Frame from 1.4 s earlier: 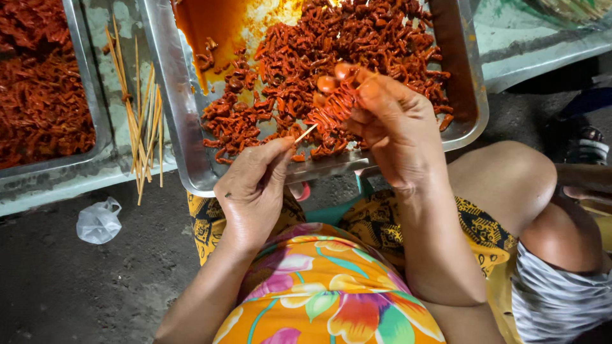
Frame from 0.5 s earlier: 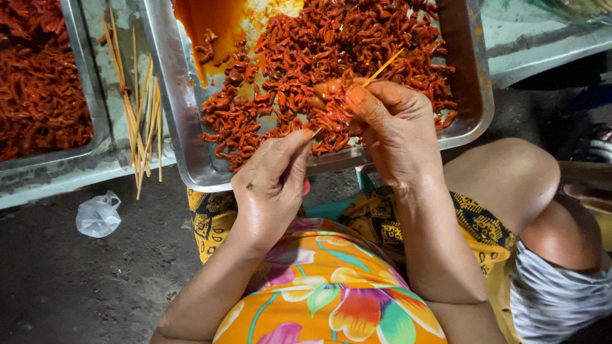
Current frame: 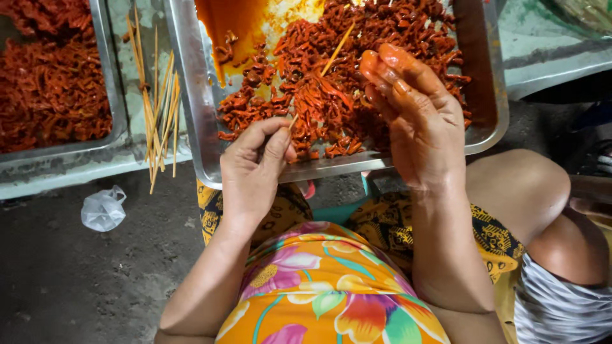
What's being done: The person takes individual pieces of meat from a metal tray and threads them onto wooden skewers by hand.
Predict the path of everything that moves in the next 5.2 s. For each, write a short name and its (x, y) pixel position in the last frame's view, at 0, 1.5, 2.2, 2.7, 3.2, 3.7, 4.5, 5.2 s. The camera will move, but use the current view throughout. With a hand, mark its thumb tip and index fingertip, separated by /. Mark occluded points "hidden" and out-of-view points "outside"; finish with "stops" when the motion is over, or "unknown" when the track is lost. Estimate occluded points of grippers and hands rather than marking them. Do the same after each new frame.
wooden skewer threaded with red meat: (318, 88) (300, 96) (267, 85) (267, 83) (266, 83) (267, 83) (258, 84) (240, 81)
left hand: (286, 133)/(293, 124) (269, 134)/(265, 126) (247, 135)/(245, 125) (244, 136)/(243, 125) (244, 132)/(243, 124) (244, 133)/(243, 123) (235, 135)/(235, 127) (223, 131)/(220, 120)
right hand: (401, 84)/(393, 52) (340, 131)/(334, 111) (378, 110)/(378, 95) (305, 150)/(291, 125) (399, 99)/(392, 87) (360, 135)/(361, 122) (368, 100)/(364, 85) (368, 97)/(362, 88)

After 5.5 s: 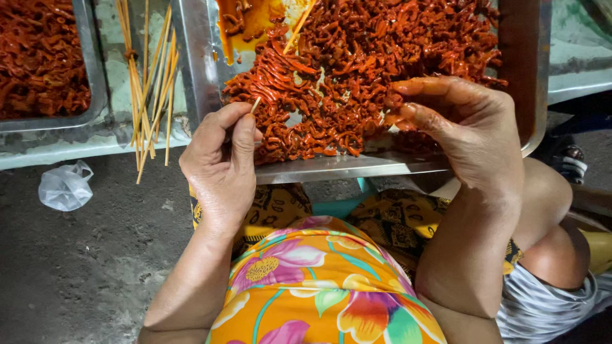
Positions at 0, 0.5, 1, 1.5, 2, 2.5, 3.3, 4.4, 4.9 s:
wooden skewer threaded with red meat: (278, 63) (283, 67) (285, 61) (285, 61) (273, 59) (257, 54) (267, 51) (259, 51) (259, 57)
left hand: (251, 120)/(248, 108) (251, 120)/(250, 110) (252, 115)/(251, 105) (253, 114)/(250, 104) (248, 116)/(244, 106) (235, 112)/(231, 98) (241, 109)/(237, 96) (235, 111)/(233, 99) (235, 113)/(232, 101)
right hand: (411, 109)/(408, 87) (410, 118)/(421, 85) (380, 123)/(375, 104) (417, 83)/(411, 58) (365, 145)/(371, 128) (376, 125)/(377, 114) (294, 162)/(284, 129) (278, 143)/(256, 115) (430, 116)/(415, 86)

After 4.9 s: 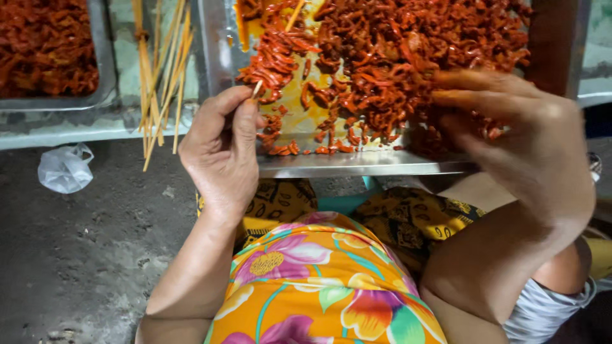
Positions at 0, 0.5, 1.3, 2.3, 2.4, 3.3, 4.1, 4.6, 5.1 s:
wooden skewer threaded with red meat: (279, 50) (295, 62) (302, 64) (306, 63) (305, 61) (364, 114) (366, 114) (363, 112) (363, 101)
left hand: (251, 106)/(248, 93) (260, 114)/(258, 103) (265, 112)/(261, 104) (268, 113)/(263, 100) (266, 112)/(262, 101) (311, 143)/(309, 133) (316, 143)/(315, 133) (317, 141)/(315, 131) (311, 139)/(308, 129)
right hand: (451, 120)/(440, 89) (405, 125)/(400, 94) (454, 113)/(463, 91) (424, 72)/(425, 61) (410, 67)/(418, 51) (444, 93)/(442, 77) (449, 94)/(454, 80) (420, 97)/(436, 82) (481, 94)/(492, 64)

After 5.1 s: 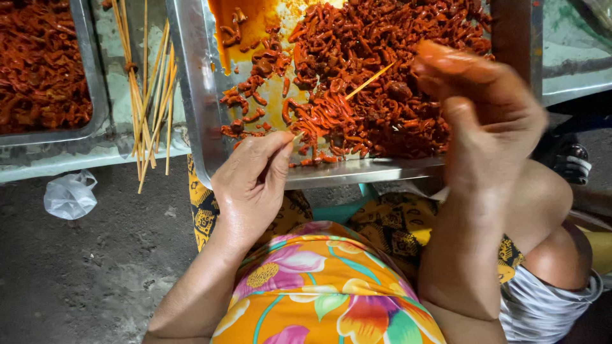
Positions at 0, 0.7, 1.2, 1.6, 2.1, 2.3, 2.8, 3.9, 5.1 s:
wooden skewer threaded with red meat: (337, 105) (310, 86) (303, 84) (305, 85) (307, 86) (307, 87) (310, 95) (347, 122) (350, 121)
strip of red marinated meat: hidden hidden hidden hidden (375, 122) (373, 119) (395, 104) (403, 98) (402, 97)
left hand: (290, 146)/(285, 136) (264, 131)/(259, 123) (261, 130)/(255, 120) (263, 129)/(257, 121) (262, 132)/(258, 122) (264, 133)/(259, 123) (265, 137)/(262, 127) (297, 152)/(295, 143) (298, 153)/(296, 144)
right hand: (446, 91)/(451, 63) (351, 140)/(353, 125) (382, 126)/(383, 111) (333, 129)/(350, 115) (385, 122)/(382, 115) (386, 120)/(383, 113) (414, 103)/(411, 89) (426, 98)/(428, 82) (424, 98)/(423, 83)

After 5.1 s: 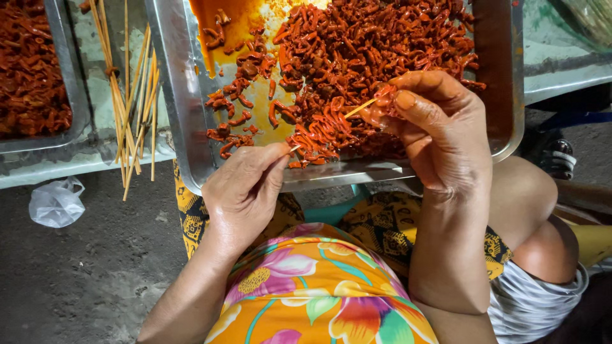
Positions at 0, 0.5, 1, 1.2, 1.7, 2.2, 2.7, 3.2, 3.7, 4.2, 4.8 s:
wooden skewer threaded with red meat: (336, 123) (339, 125) (345, 124) (348, 122) (344, 127) (335, 127) (341, 134) (344, 135) (343, 130) (307, 109) (280, 109)
strip of red marinated meat: (386, 97) (382, 103) (355, 117) (355, 117) (359, 117) (401, 98) (393, 103) (387, 106) (353, 121) hidden hidden
left hand: (285, 156)/(282, 147) (286, 159)/(283, 148) (294, 160)/(291, 149) (294, 159)/(290, 148) (292, 160)/(289, 149) (284, 161)/(281, 153) (291, 165)/(289, 157) (295, 170)/(290, 161) (294, 167)/(292, 158) (270, 151)/(267, 143) (255, 155)/(250, 147)
right hand: (407, 97)/(406, 83) (399, 106)/(400, 88) (389, 110)/(379, 95) (373, 125)/(370, 110) (379, 118)/(378, 103) (420, 96)/(423, 85) (419, 100)/(418, 88) (413, 107)/(419, 93) (377, 123)/(374, 107) (366, 170)/(372, 155) (355, 184)/(354, 173)

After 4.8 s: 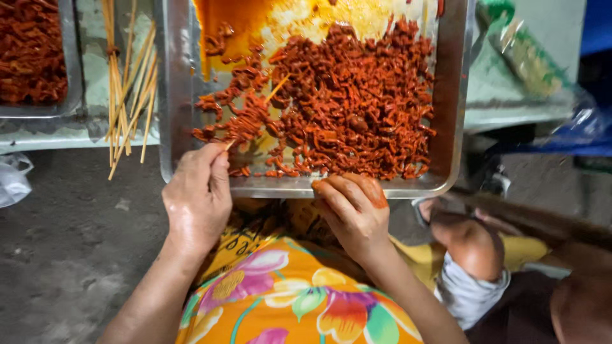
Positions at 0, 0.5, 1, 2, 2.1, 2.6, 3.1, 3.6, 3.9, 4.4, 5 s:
wooden skewer threaded with red meat: (254, 114) (249, 106) (259, 104) (250, 100) (248, 101) (247, 99) (248, 99) (249, 96) (250, 97) (253, 100) (250, 104)
left hand: (224, 155)/(220, 146) (218, 151)/(217, 146) (223, 149)/(219, 143) (217, 147)/(213, 140) (218, 147)/(213, 139) (215, 145)/(212, 138) (215, 145)/(212, 138) (216, 143)/(212, 137) (217, 145)/(211, 136) (217, 146)/(213, 140) (215, 147)/(214, 141)
right hand: (318, 193)/(319, 182) (328, 196)/(330, 170) (313, 94)/(317, 61) (329, 144)/(322, 117) (334, 127)/(314, 95) (259, 172)/(263, 130) (309, 201)/(309, 170) (349, 173)/(347, 160) (334, 145)/(300, 112) (307, 191)/(309, 158) (345, 152)/(355, 121)

